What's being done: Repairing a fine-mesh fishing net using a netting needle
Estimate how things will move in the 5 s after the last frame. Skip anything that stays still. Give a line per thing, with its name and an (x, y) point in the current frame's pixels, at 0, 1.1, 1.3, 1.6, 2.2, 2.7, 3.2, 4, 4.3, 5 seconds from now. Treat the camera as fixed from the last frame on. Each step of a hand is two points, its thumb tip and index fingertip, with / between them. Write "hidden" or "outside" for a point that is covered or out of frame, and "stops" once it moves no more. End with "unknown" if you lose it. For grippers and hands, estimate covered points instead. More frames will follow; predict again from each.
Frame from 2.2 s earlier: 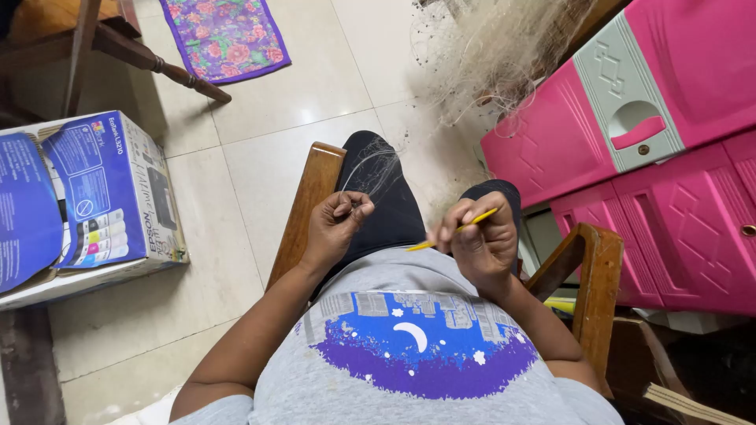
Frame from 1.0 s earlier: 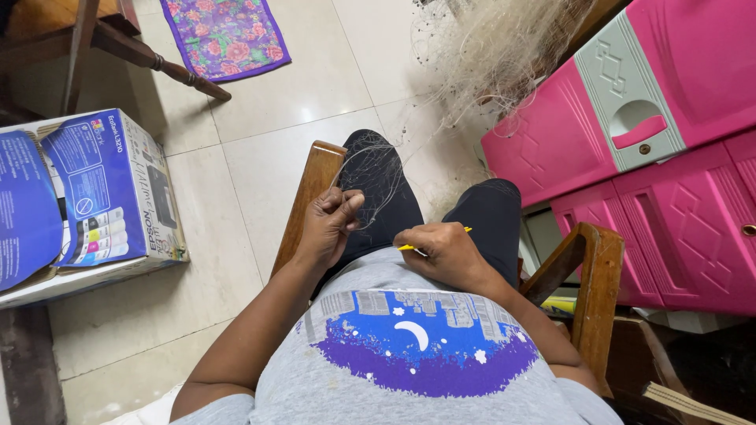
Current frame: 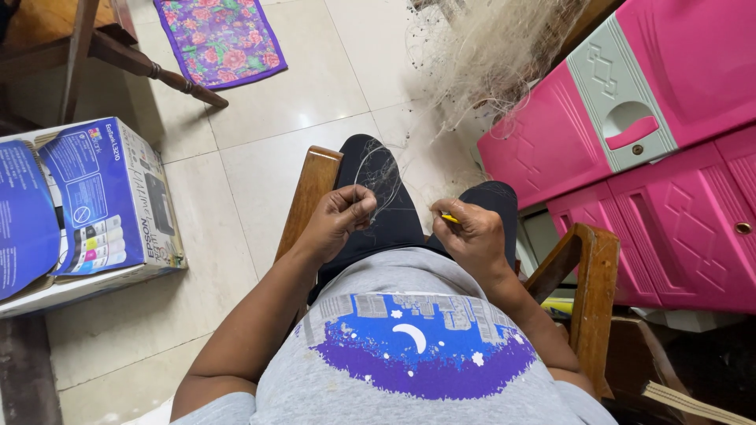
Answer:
yellow netting needle: (450, 218) (391, 210) (385, 206) (384, 210) (401, 227) (437, 227) (426, 233) (515, 246) (436, 242) (378, 224)
fine-mesh fishing net: (378, 177) (374, 176) (373, 177) (374, 178) (374, 174) (380, 172) (388, 165) (374, 169) (369, 175) (367, 180)
left hand: (374, 200)/(375, 202) (364, 203)/(366, 206) (366, 203)/(369, 209) (370, 205)/(372, 209) (373, 206)/(375, 211) (373, 197)/(379, 209) (396, 195)/(393, 196) (365, 181)/(370, 182) (346, 189)/(352, 199) (342, 202)/(344, 216)
right hand: (437, 214)/(433, 212) (392, 208)/(384, 206) (385, 206)/(381, 203) (388, 207)/(383, 207) (406, 241)/(411, 235) (429, 212)/(414, 215) (397, 223)/(393, 221) (511, 257)/(494, 251) (433, 248)/(418, 233) (378, 218)/(377, 219)

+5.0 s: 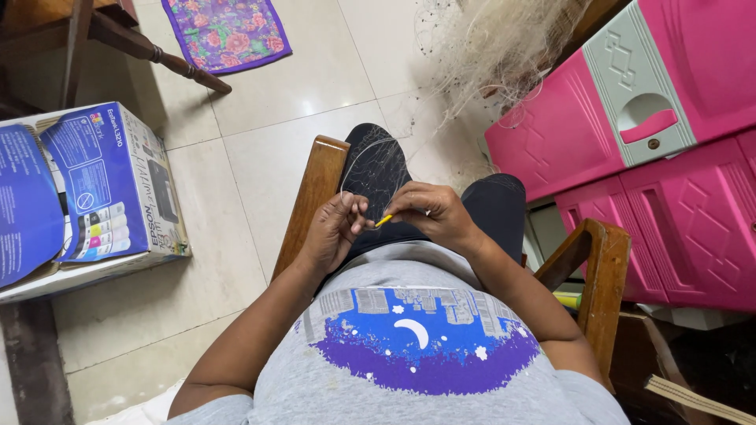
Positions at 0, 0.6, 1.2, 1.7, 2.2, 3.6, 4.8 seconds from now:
yellow netting needle: (387, 218) (397, 228) (396, 232) (475, 202) (431, 221) (410, 216) (394, 212)
left hand: (349, 194)/(352, 209) (358, 215)/(341, 219) (367, 216)/(367, 218) (345, 202)/(342, 208) (337, 196)/(341, 206) (379, 209)/(350, 212) (384, 214)/(355, 211)
right hand: (387, 213)/(386, 213) (392, 225)/(388, 225) (392, 227)/(387, 231) (481, 194)/(475, 192) (418, 227)/(412, 224) (420, 217)/(401, 200) (387, 217)/(383, 216)

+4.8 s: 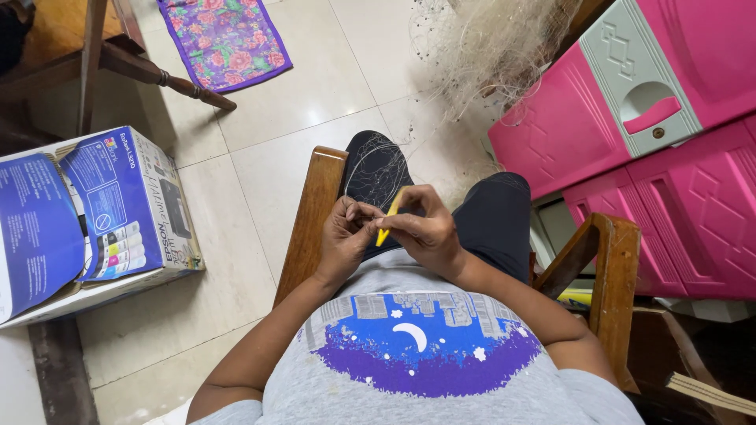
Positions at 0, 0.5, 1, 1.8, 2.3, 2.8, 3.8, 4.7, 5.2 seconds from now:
yellow netting needle: (390, 217) (435, 208) (428, 231) (438, 217) (447, 218) (448, 218) (439, 225) (419, 225) (456, 219)
fine-mesh fishing net: (378, 175) (376, 172) (381, 173) (381, 175) (381, 175) (384, 180) (386, 177) (397, 180) (394, 177)
left hand: (383, 219)/(354, 218) (384, 213)/(354, 216) (388, 215)/(358, 214) (387, 215)/(356, 208) (378, 211)/(355, 210) (369, 208)/(349, 206) (393, 230)/(361, 227) (390, 225)/(369, 229) (382, 220)/(363, 223)
right hand: (383, 222)/(378, 222) (435, 219)/(425, 210) (411, 236)/(406, 234) (414, 219)/(408, 217) (421, 215)/(418, 211) (421, 213)/(418, 210) (414, 235)/(409, 231) (420, 230)/(415, 226) (435, 229)/(428, 207)

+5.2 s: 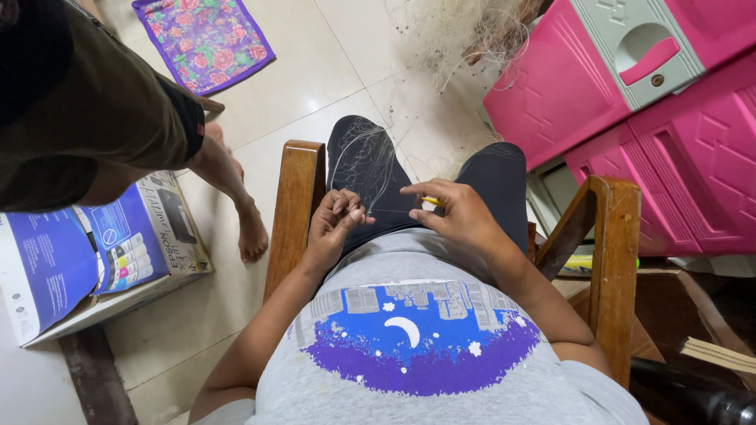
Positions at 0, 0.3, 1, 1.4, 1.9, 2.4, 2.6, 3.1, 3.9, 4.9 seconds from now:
yellow netting needle: (432, 201) (430, 205) (390, 205) (362, 206) (357, 215) (371, 198) (402, 185) (393, 197) (356, 216) (364, 212)
fine-mesh fishing net: (364, 164) (360, 162) (355, 157) (352, 156) (353, 155) (345, 157) (339, 161) (344, 166) stops
left hand: (357, 209)/(337, 214) (354, 207)/(334, 213) (353, 208)/(323, 208) (349, 208)/(325, 208) (350, 208)/(328, 209) (334, 208)/(310, 210) (330, 211)/(308, 212) (331, 221)/(312, 223) (350, 212)/(341, 208) (334, 203)/(334, 203)
right hand: (411, 213)/(402, 191) (413, 214)/(408, 209) (393, 213)/(364, 199) (367, 206)/(363, 205) (356, 216)/(353, 210) (381, 199)/(385, 195) (412, 173)/(413, 168) (359, 211)/(362, 202) (349, 217)/(346, 216) (369, 210)/(361, 202)

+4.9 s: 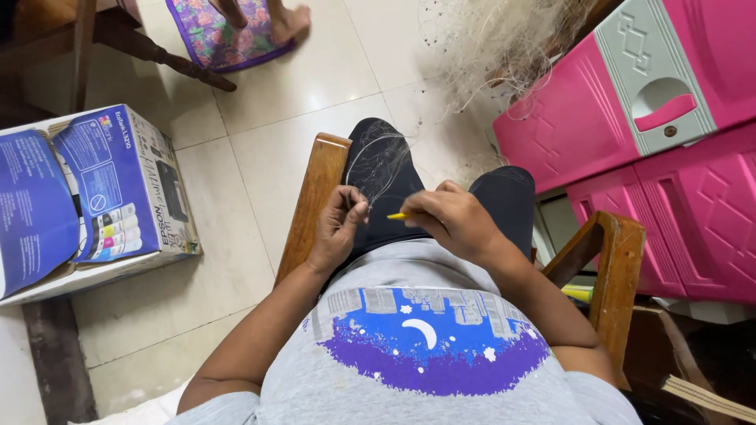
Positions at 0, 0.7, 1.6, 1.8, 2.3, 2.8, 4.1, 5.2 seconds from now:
yellow netting needle: (402, 216) (387, 208) (426, 227) (455, 215) (418, 230) (409, 238) (395, 207) (368, 193)
fine-mesh fishing net: (382, 165) (383, 165) (384, 164) (382, 162) (381, 161) (391, 169) (386, 164) (341, 107)
left hand: (364, 202)/(363, 202) (366, 206)/(366, 206) (364, 200)/(368, 200) (363, 199)/(366, 198) (364, 196)/(363, 188) (380, 197)/(380, 198) (348, 192)/(354, 209) (221, 179)/(234, 197)
right hand: (406, 215)/(400, 206) (388, 206)/(390, 206) (438, 228)/(442, 226) (457, 208)/(453, 202) (407, 236)/(401, 231) (398, 242)/(399, 244) (398, 205)/(407, 202) (353, 206)/(338, 179)

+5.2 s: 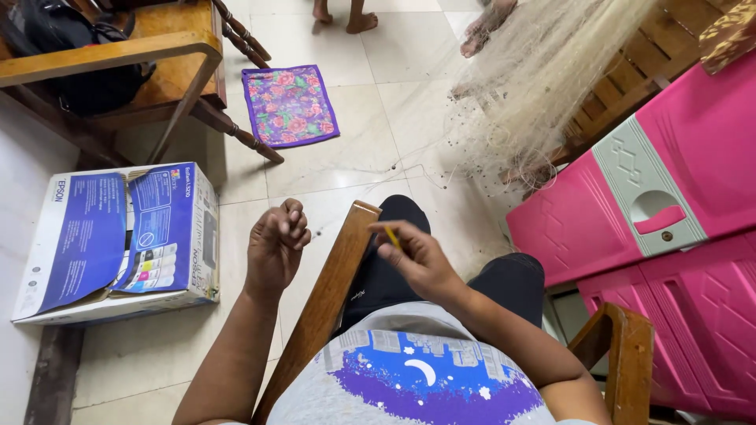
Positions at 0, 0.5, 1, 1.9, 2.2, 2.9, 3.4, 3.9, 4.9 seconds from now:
yellow netting needle: (393, 238) (359, 273) (377, 237) (376, 243) (379, 252) hidden hidden hidden (450, 274)
fine-mesh fishing net: (378, 171) (384, 171) (382, 189) (390, 207) (393, 211) (399, 211) (396, 217) (395, 220) (406, 220)
left hand: (275, 215)/(281, 232) (343, 241)/(338, 234) (342, 236)/(340, 237) (358, 241)/(357, 243) (371, 243)/(369, 244) (380, 240)/(379, 241) (371, 239)/(371, 239) (368, 237)/(369, 233) (400, 243)/(397, 242)
right hand: (380, 248)/(370, 224) (362, 274)/(341, 260) (382, 237)/(375, 232) (381, 239)/(375, 238) (371, 256)/(369, 245) (411, 278)/(407, 272) (413, 273)/(405, 265) (431, 263)/(424, 258) (409, 283)/(404, 285)

